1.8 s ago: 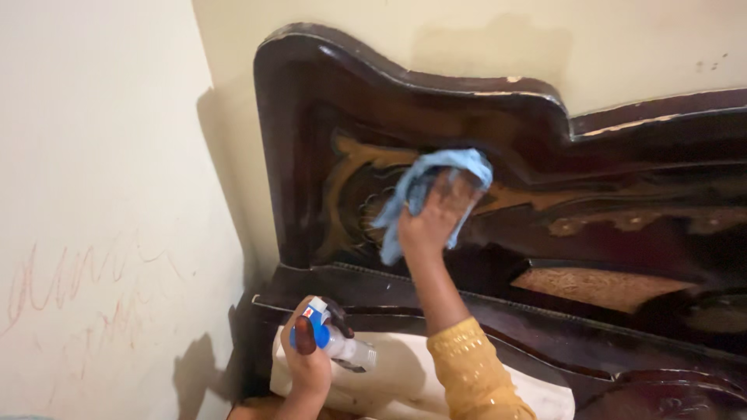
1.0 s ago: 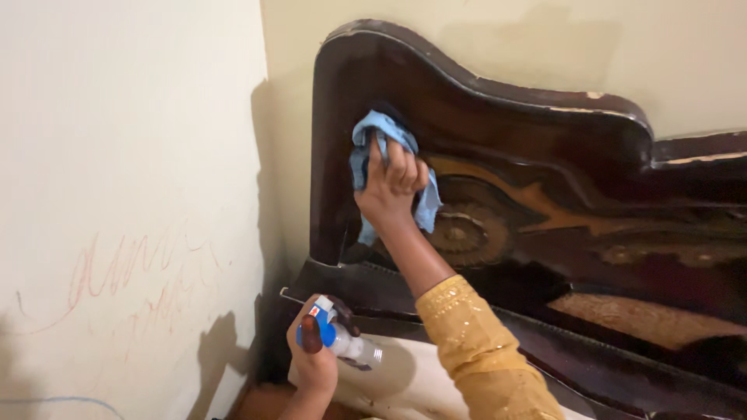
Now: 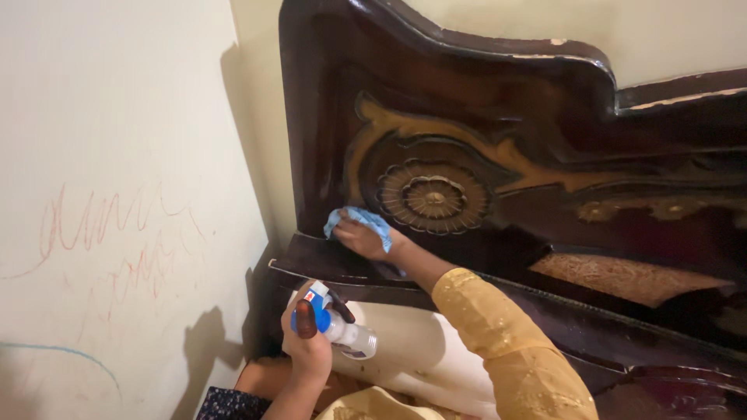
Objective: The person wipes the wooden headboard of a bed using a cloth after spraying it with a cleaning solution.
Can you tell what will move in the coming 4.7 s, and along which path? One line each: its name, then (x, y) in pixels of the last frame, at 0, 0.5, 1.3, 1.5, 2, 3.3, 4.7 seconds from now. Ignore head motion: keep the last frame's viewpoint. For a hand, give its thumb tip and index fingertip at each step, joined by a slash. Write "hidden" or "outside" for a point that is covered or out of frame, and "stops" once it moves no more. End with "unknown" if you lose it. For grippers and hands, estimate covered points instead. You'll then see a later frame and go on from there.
light blue cleaning cloth: (362, 224) (333, 141) (387, 200) (471, 216) (525, 311) (424, 246) (454, 311)
spray bottle with blue nozzle: (333, 322) (334, 330) (323, 328) (311, 329) (312, 338) (305, 368) (318, 332)
left hand: (301, 305)/(326, 294) (298, 309)/(337, 308) (281, 312)/(309, 299) (278, 303)/(303, 301) (318, 332)/(312, 316) (277, 342)/(304, 341) (339, 326)/(322, 324)
right hand: (353, 241)/(336, 230) (329, 162)/(300, 127) (404, 220)/(387, 188) (480, 236)/(472, 202) (534, 332)/(541, 297) (418, 270)/(398, 253) (462, 320)/(468, 315)

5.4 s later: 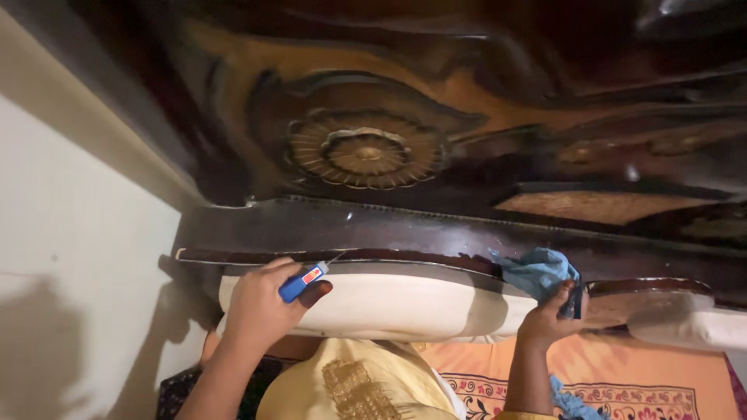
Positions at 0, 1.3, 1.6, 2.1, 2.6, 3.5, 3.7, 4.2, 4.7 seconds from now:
light blue cleaning cloth: (539, 274) (483, 225) (433, 212) (407, 209) (473, 205) (439, 187) (407, 207) (308, 188) (205, 182)
spray bottle with blue nozzle: (303, 282) (277, 302) (283, 304) (285, 311) (294, 313) (272, 319) (263, 320) (254, 318) (204, 326)
left hand: (330, 287)/(309, 276) (288, 295)/(288, 294) (296, 296)/(296, 295) (298, 299)/(294, 301) (311, 306)/(305, 304) (288, 310)/(286, 309) (278, 310)/(279, 309) (266, 306)/(268, 303) (206, 319)/(226, 314)
right hand: (566, 286)/(566, 280) (467, 227)/(493, 210) (442, 198)/(446, 200) (416, 196)/(415, 201) (495, 195)/(504, 199) (446, 181)/(485, 167) (411, 210)/(422, 192) (296, 209)/(295, 173) (199, 208)/(175, 190)

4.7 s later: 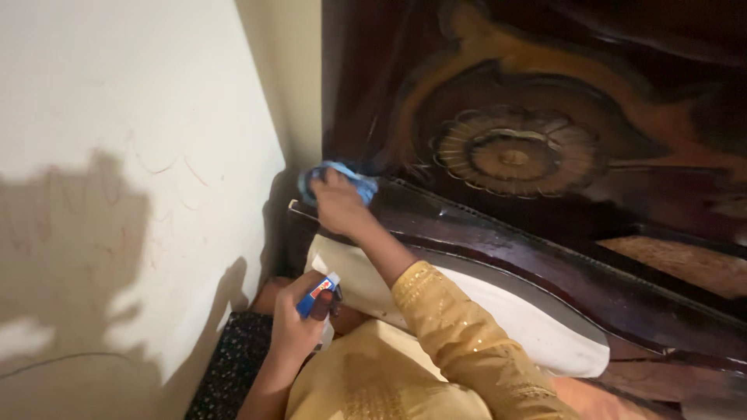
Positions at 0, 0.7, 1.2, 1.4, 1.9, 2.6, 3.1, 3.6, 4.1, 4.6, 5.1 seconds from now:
light blue cleaning cloth: (336, 182) (407, 207) (506, 262) (492, 261) (390, 216) (371, 208) (568, 334) (660, 399) outside outside outside
spray bottle with blue nozzle: (319, 299) (338, 290) (339, 294) (338, 299) (342, 304) (365, 309) (419, 324) (483, 360) (506, 358) (501, 359) outside
left hand: (329, 293)/(332, 296) (356, 286)/(350, 288) (352, 289)/(352, 293) (353, 293)/(351, 300) (357, 300)/(354, 300) (384, 305)/(374, 306) (441, 330)/(431, 332) (511, 382)/(483, 355) (534, 385)/(516, 354) (526, 380)/(508, 363) outside
right hand: (324, 202)/(312, 182) (404, 226)/(413, 195) (513, 278)/(527, 263) (492, 283)/(499, 266) (387, 221)/(400, 197) (368, 234)/(373, 212) (563, 348)/(571, 340) outside/(659, 414) outside outside outside

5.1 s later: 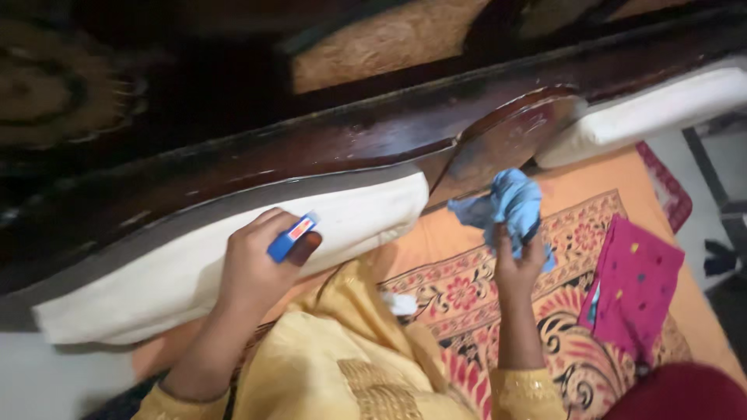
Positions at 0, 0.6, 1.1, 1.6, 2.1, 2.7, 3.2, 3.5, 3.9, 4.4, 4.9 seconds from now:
light blue cleaning cloth: (505, 208) (401, 117) (394, 114) (402, 110) (458, 113) (268, 134) (466, 107) (507, 90) (373, 125) (454, 114) (260, 140)
spray bottle with blue nozzle: (292, 238) (333, 208) (342, 174) (353, 170) (332, 208) (335, 229) (366, 213) (373, 213) (374, 217) (373, 219) (371, 225)
left hand: (319, 235)/(303, 228) (351, 177)/(340, 198) (374, 170)/(350, 170) (382, 164)/(350, 178) (349, 183)/(343, 202) (354, 206)/(344, 223) (391, 195)/(375, 202) (399, 192)/(383, 207) (397, 194)/(379, 207) (398, 199)/(377, 217) (392, 205)/(379, 222)
right hand: (502, 232)/(515, 220) (402, 148)/(411, 122) (393, 145)/(401, 123) (408, 133)/(415, 113) (403, 108)/(408, 102) (241, 161)/(245, 167) (469, 109)/(469, 113) (506, 97)/(535, 82) (387, 132)/(385, 128) (472, 110)/(466, 97) (285, 138)/(268, 122)

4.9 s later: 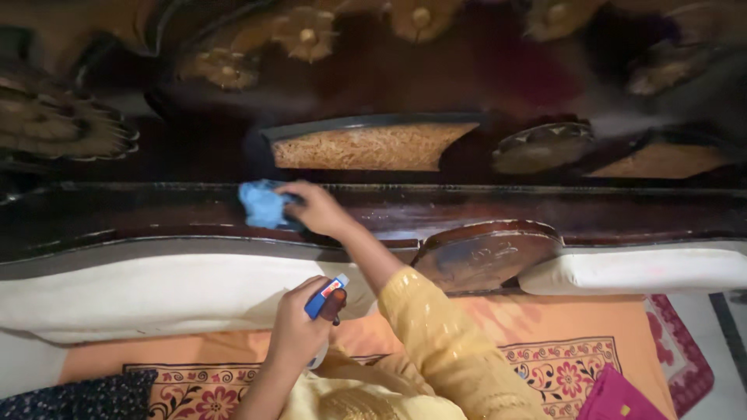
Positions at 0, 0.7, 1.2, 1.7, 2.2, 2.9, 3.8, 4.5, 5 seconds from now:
light blue cleaning cloth: (266, 203) (428, 201) (514, 188) (478, 213) (390, 215) (184, 187) outside (27, 231) outside
spray bottle with blue nozzle: (326, 303) (336, 303) (385, 290) (376, 279) (337, 283) (208, 327) (107, 404) (93, 416) outside
left hand: (346, 291)/(338, 301) (357, 290)/(349, 296) (409, 284)/(393, 289) (397, 275)/(385, 269) (349, 272)/(349, 277) (189, 309)/(220, 309) (82, 394)/(114, 370) (67, 414)/(117, 381) outside/(100, 404)
right hand: (288, 205)/(277, 189) (389, 218)/(395, 212) (543, 208)/(527, 182) (476, 224)/(475, 218) (378, 220)/(390, 194) (205, 202)/(186, 173) outside (59, 227)/(26, 229) outside

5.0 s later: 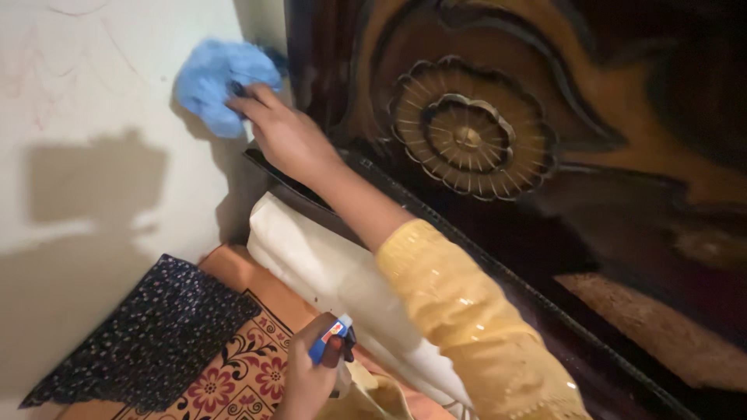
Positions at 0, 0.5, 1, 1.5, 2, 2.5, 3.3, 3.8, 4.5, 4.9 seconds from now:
light blue cleaning cloth: (224, 84) (397, 199) (642, 410) (501, 316) outside (574, 382) outside outside outside outside
spray bottle with blue nozzle: (334, 348) (383, 359) (440, 373) (479, 402) (503, 416) outside outside outside outside outside
left hand: (341, 336)/(345, 342) (395, 348)/(395, 352) (455, 365)/(444, 367) (500, 397)/(474, 398) (526, 413)/(496, 411) outside outside outside outside outside
right hand: (261, 133)/(238, 110) (435, 228)/(417, 211) (656, 388)/(642, 378) (501, 338)/(491, 332) outside (560, 399)/(560, 395) outside outside outside outside

